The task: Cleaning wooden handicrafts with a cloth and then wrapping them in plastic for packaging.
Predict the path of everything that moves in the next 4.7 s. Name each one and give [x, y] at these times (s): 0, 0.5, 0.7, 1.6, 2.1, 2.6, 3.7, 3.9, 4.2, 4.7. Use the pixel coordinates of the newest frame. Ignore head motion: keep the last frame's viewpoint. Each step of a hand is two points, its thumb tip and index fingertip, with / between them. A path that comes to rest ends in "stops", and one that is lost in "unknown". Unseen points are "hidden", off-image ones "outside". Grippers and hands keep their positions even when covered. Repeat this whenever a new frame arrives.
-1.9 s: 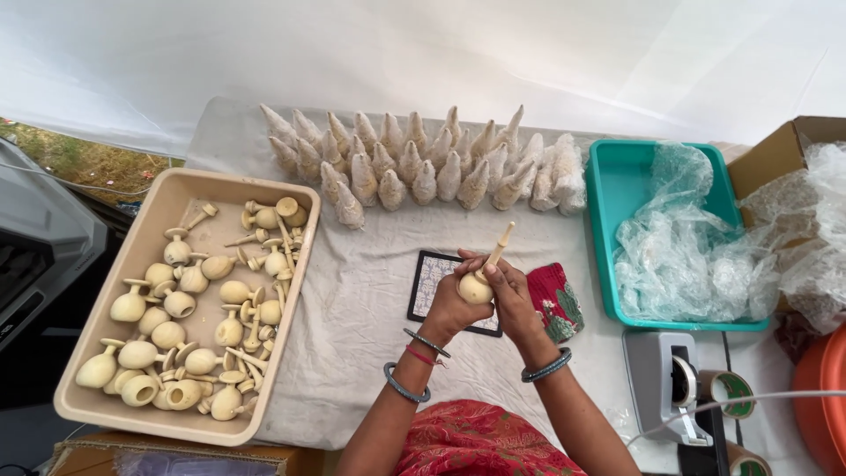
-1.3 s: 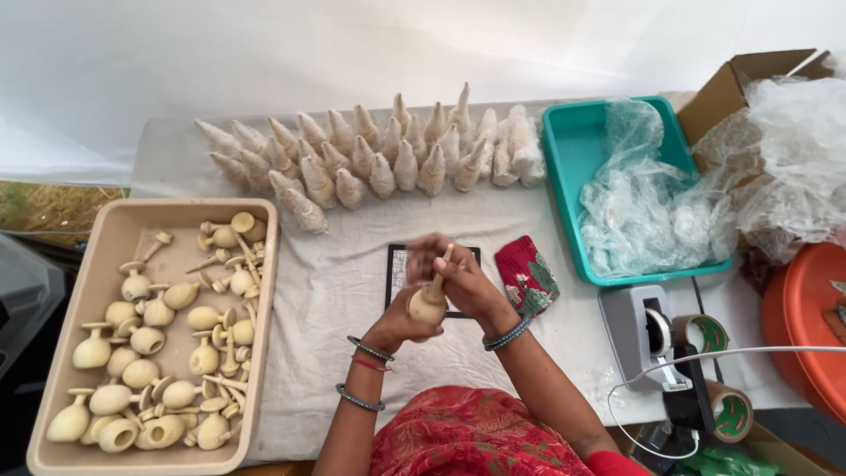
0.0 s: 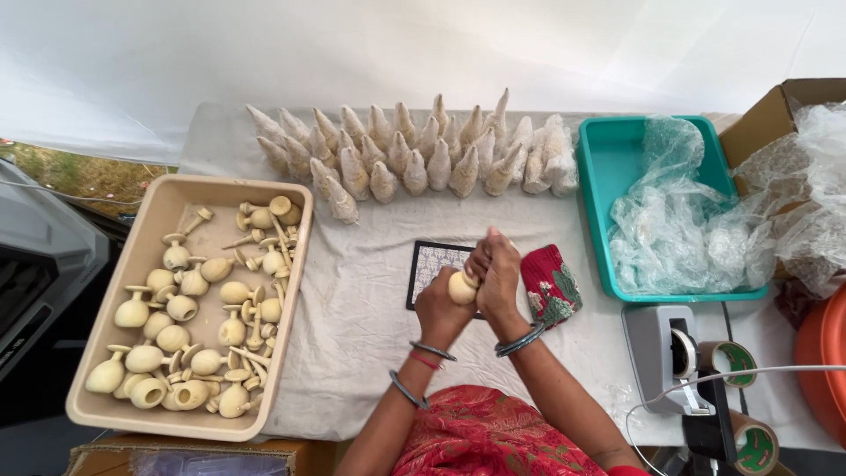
round wooden handicraft with pointed spire: [463, 286] [452, 264] [461, 260] [461, 259] [466, 252] [467, 257] stops
clear plastic wrap sheet: hidden hidden hidden hidden hidden hidden [646, 257] [658, 264] [669, 235] [603, 231]
left hand: [479, 291]/[459, 277] [451, 289]/[444, 246] [432, 287]/[420, 249] [442, 304]/[437, 286] outside/[639, 415] outside/[769, 358] [581, 309]/[576, 282] [636, 283]/[617, 262] [665, 236]/[645, 230] [585, 218]/[587, 218]
right hand: [501, 230]/[498, 258] [451, 288]/[453, 249] [449, 281]/[462, 247] [455, 272]/[466, 248] [455, 268]/[473, 234] [461, 265]/[474, 242] [656, 258]/[679, 253] [686, 251]/[686, 252] [650, 261]/[654, 250] [662, 251]/[685, 239]

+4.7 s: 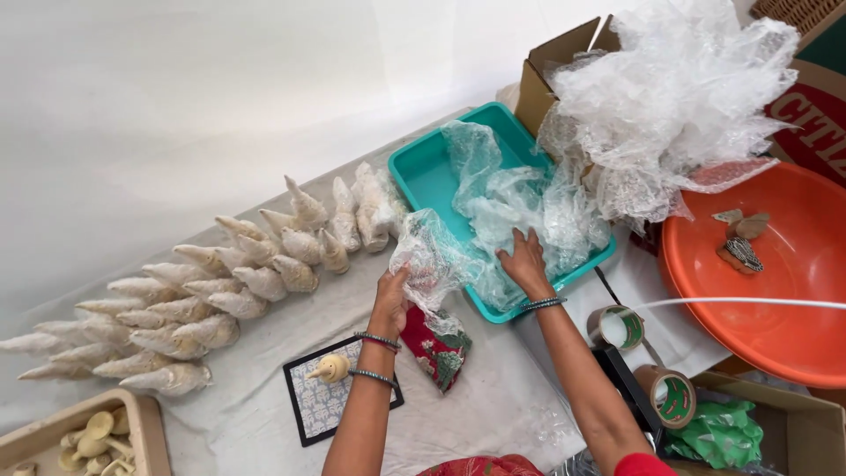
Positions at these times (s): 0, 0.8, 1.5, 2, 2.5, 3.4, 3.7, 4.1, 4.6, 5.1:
clear plastic wrap sheet: [434, 264] [404, 278] [362, 407] [326, 446] [318, 475] [300, 446] [289, 434] [268, 460] [294, 441] [298, 428]
left hand: [410, 264]/[415, 259] [364, 290]/[376, 280] [341, 451]/[338, 407] [290, 438]/[284, 424] [259, 468]/[276, 463] [223, 463]/outside [220, 471]/outside outside [350, 457]/[299, 414] [366, 433]/[315, 387]
right hand: [495, 251]/[508, 229] [491, 248]/[489, 244] [374, 370]/[368, 358] [329, 409]/[327, 395] [327, 390]/[328, 385] [335, 371]/[340, 373] [322, 423]/[314, 408] [336, 473]/[322, 456] [378, 398]/[366, 378] [335, 365]/[330, 333]

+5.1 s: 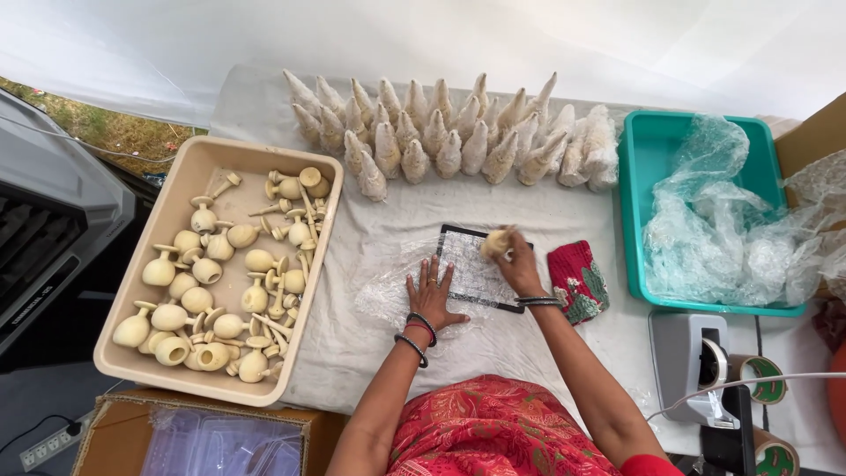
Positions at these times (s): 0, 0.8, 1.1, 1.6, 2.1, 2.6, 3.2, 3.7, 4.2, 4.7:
round wooden handicraft with pointed spire: [496, 245] [480, 269] [480, 269] [496, 255] [482, 271] [484, 275] [484, 275] [481, 275] [480, 273] [484, 261]
clear plastic wrap sheet: [423, 280] [447, 286] [450, 283] [451, 267] [455, 269] [455, 269] [455, 269] [457, 273] [456, 265] [456, 262]
left hand: [468, 322]/[450, 261] [423, 258]/[396, 234] [416, 225]/[413, 224] [460, 328]/[451, 279] [466, 345]/[472, 315] [474, 348]/[472, 318] [456, 323]/[448, 322] [479, 329]/[489, 342] [394, 326]/[387, 299] [474, 318]/[474, 296]
right hand: [488, 252]/[499, 225] [472, 281]/[482, 254] [474, 284]/[477, 255] [486, 266]/[500, 237] [476, 284]/[485, 256] [476, 287]/[481, 260] [474, 287]/[480, 261] [472, 286]/[481, 257] [471, 284]/[480, 255] [476, 274]/[495, 247]

